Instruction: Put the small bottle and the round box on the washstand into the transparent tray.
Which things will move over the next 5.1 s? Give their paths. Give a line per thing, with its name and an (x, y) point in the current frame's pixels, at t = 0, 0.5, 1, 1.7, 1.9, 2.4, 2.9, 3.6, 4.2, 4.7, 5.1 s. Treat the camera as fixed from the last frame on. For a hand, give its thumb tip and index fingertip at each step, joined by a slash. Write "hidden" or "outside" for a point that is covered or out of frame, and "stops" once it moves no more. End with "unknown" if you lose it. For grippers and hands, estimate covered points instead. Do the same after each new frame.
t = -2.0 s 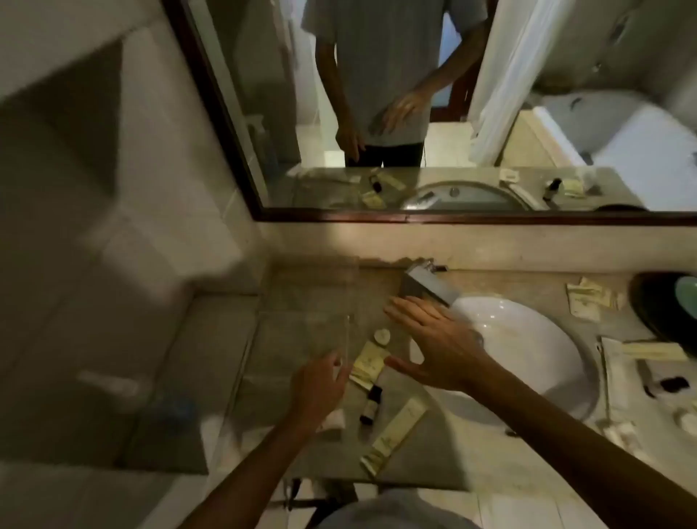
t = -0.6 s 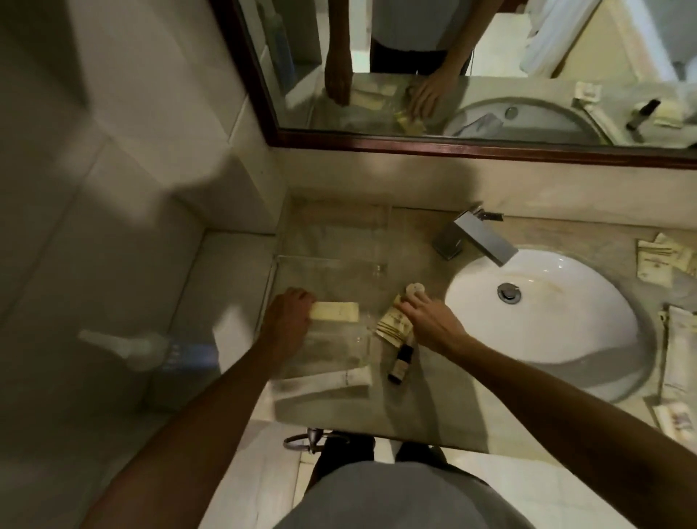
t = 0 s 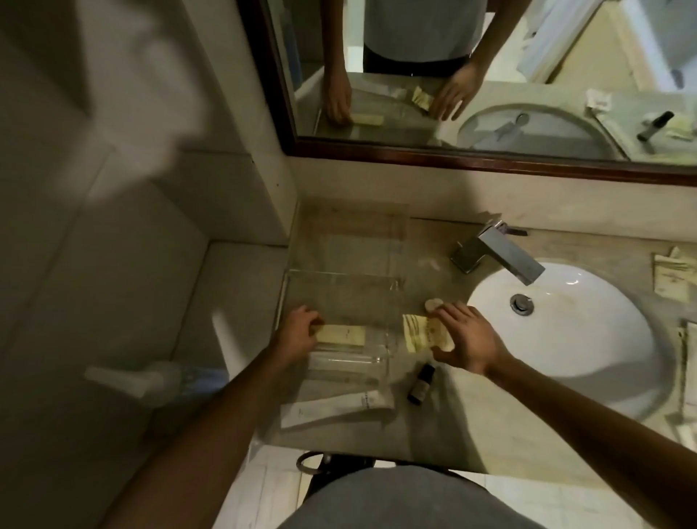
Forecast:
long yellow paper box: (333, 335) (313, 330) stops
small yellow paper packet: (425, 333) (328, 307) (323, 302) (315, 298) stops
small round white box: (433, 305) (430, 307) (426, 309) (379, 335) stops
small dark bottle with cream label: (421, 384) (421, 384) (421, 384) (421, 384) (417, 388) (365, 293) stops
small white packet: (696, 441) (696, 441) (696, 441) (696, 441) (696, 441) (696, 441) (696, 441) outside outside (680, 452) (677, 458)
long white paper package: (690, 371) (690, 371) (690, 371) (690, 371) (690, 371) (690, 371) (690, 371) (690, 371) (690, 371) (695, 369) (686, 396)
left hand: (315, 341)/(323, 324) (312, 320)/(319, 297) (319, 317)/(324, 296) (362, 336)/(367, 320) (374, 340)/(381, 329) (371, 357)/(376, 333) (385, 343)/(385, 314) (650, 445)/(657, 392) (673, 445)/(676, 436) (659, 462)/(667, 430) (650, 465)/(654, 432)
right hand: (428, 352)/(427, 316) (391, 299)/(388, 284) (418, 322)/(422, 299) (413, 375)/(400, 357) (426, 391)/(419, 381) (370, 297)/(371, 288) (400, 302)/(406, 293) outside outside outside/(694, 389) outside/(686, 398)

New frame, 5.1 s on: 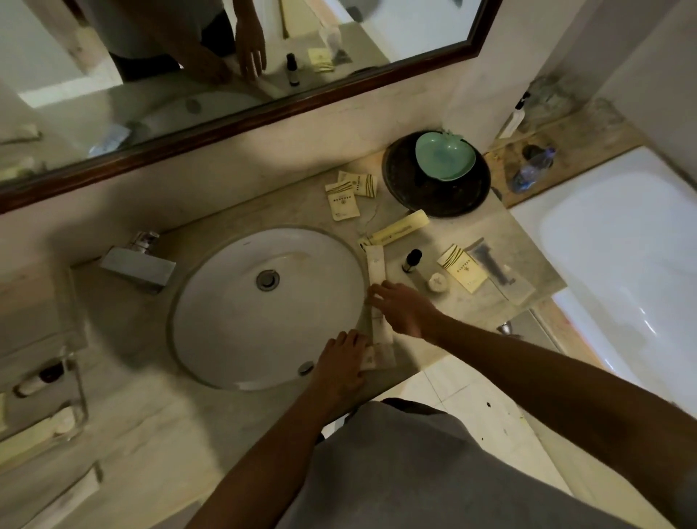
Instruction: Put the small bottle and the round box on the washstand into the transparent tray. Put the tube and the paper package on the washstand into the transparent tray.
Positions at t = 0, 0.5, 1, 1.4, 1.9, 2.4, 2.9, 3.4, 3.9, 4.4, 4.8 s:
small white packet: (374, 356) (378, 359) (187, 396) outside outside outside outside stops
small dark bottle with white label: (412, 261) (407, 264) (237, 341) (83, 388) (41, 398) (36, 387) (44, 390) stops
razor in translucent wrapper: (499, 269) (499, 269) (499, 269) (499, 269) (499, 269) (499, 269) (499, 269) (499, 269) (499, 269) (487, 254) (469, 259)
left hand: (364, 372)/(363, 341) (369, 374)/(367, 346) (191, 421)/(180, 389) outside outside outside (68, 433)/(60, 392) (321, 358)/(319, 319) (387, 329)/(395, 302) (418, 334)/(423, 324) (402, 332)/(408, 303)
right hand: (390, 313)/(369, 299) (417, 268)/(414, 255) (234, 354)/(243, 338) (71, 404)/(86, 386) (37, 416)/(25, 398) (28, 392)/(32, 380) (145, 366)/(147, 356) (445, 309)/(450, 291) (424, 305)/(439, 284) (466, 275)/(475, 259) (467, 270)/(476, 270)

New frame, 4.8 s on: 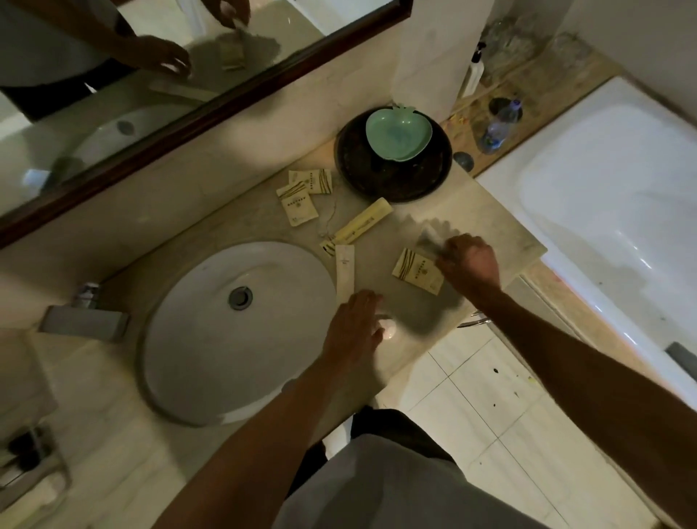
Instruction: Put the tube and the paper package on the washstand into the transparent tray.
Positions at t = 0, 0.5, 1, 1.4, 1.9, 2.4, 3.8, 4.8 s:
small round white box: (387, 326) (387, 326) (282, 366) (32, 496) outside outside hidden hidden
razor in translucent wrapper: (438, 242) (378, 295) (239, 368) (13, 506) outside outside outside outside
left hand: (378, 334)/(379, 302) (350, 316)/(348, 298) (212, 409)/(208, 383) outside outside outside outside outside
right hand: (436, 257)/(446, 253) (393, 313)/(397, 296) (301, 365)/(302, 339) (83, 482)/(88, 450) (18, 499)/(11, 473) (27, 485)/(24, 463) outside outside

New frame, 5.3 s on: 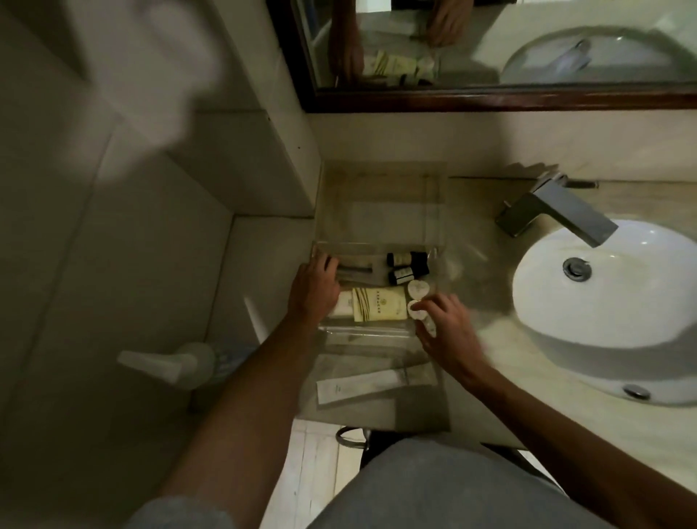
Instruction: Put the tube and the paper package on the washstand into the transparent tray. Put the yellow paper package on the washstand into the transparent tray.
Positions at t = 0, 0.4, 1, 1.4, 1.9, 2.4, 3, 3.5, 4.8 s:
small yellow paper packet: (379, 304) (370, 304) (402, 290) (419, 306) (350, 298) (339, 297) (328, 297) stops
small white packet: (342, 303) (346, 302) (351, 300) (362, 269) (346, 265) stops
left hand: (337, 283)/(336, 265) (344, 317)/(345, 295) (346, 313)/(350, 289) (349, 285)/(350, 262) (335, 279)/(334, 253) (369, 305)/(374, 279) outside outside outside
right hand: (416, 327)/(413, 308) (381, 317)/(377, 287) (413, 290)/(404, 276) (428, 311)/(418, 297) (365, 300)/(353, 281) (407, 297)/(406, 281) outside outside outside

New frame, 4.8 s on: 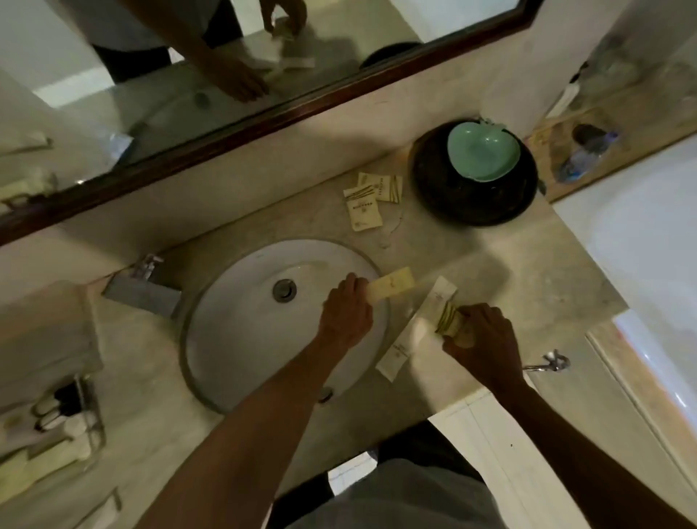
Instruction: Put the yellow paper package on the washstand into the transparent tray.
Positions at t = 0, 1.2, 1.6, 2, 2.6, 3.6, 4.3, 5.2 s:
small yellow paper packet: (13, 474) (45, 459) (14, 461) (125, 449) (135, 436) (166, 423) (164, 427) (161, 436)
small yellow paper packet: (454, 323) (46, 478) outside (131, 416) (123, 433) (147, 430) (148, 431) (152, 437)
long yellow paper box: (383, 287) outside outside outside outside outside outside (54, 443)
left hand: (363, 305)/(362, 291) (4, 497)/(2, 463) outside (80, 469)/(92, 448) (123, 505)/(119, 478) (11, 487)/(6, 462) (18, 491)/(19, 494) (32, 510)/(24, 472)
right hand: (446, 344)/(460, 316) (67, 489)/(69, 446) (26, 477)/(13, 438) (147, 431)/(150, 392) (129, 449)/(139, 410) (155, 454)/(159, 411) (157, 458)/(155, 413) (156, 471)/(160, 430)

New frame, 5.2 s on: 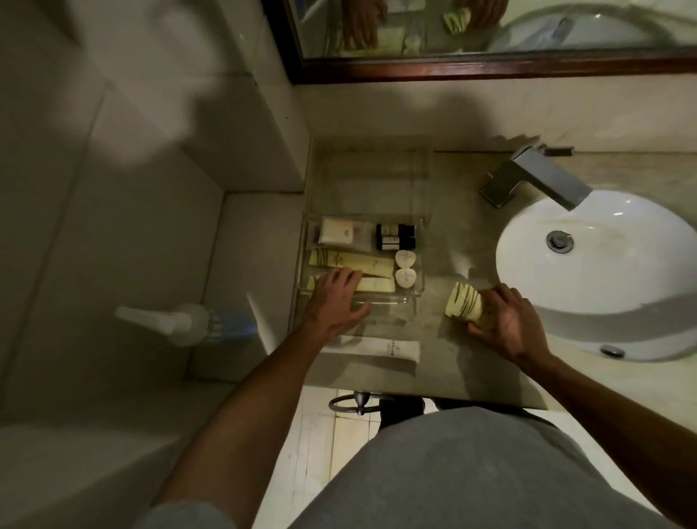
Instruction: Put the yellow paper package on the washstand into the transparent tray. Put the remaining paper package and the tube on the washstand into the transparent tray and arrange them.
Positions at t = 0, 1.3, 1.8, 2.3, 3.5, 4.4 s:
small yellow paper packet: (464, 304) (314, 270) (341, 272) (341, 272) hidden hidden
small yellow paper packet: (467, 300) (315, 265) (343, 268) (343, 268) hidden hidden
left hand: (371, 302)/(361, 272) (319, 321)/(318, 312) (336, 284)/(333, 264) (610, 293)/(621, 259) outside outside
right hand: (468, 329)/(479, 299) (309, 289)/(319, 245) (494, 321)/(500, 301) outside outside outside

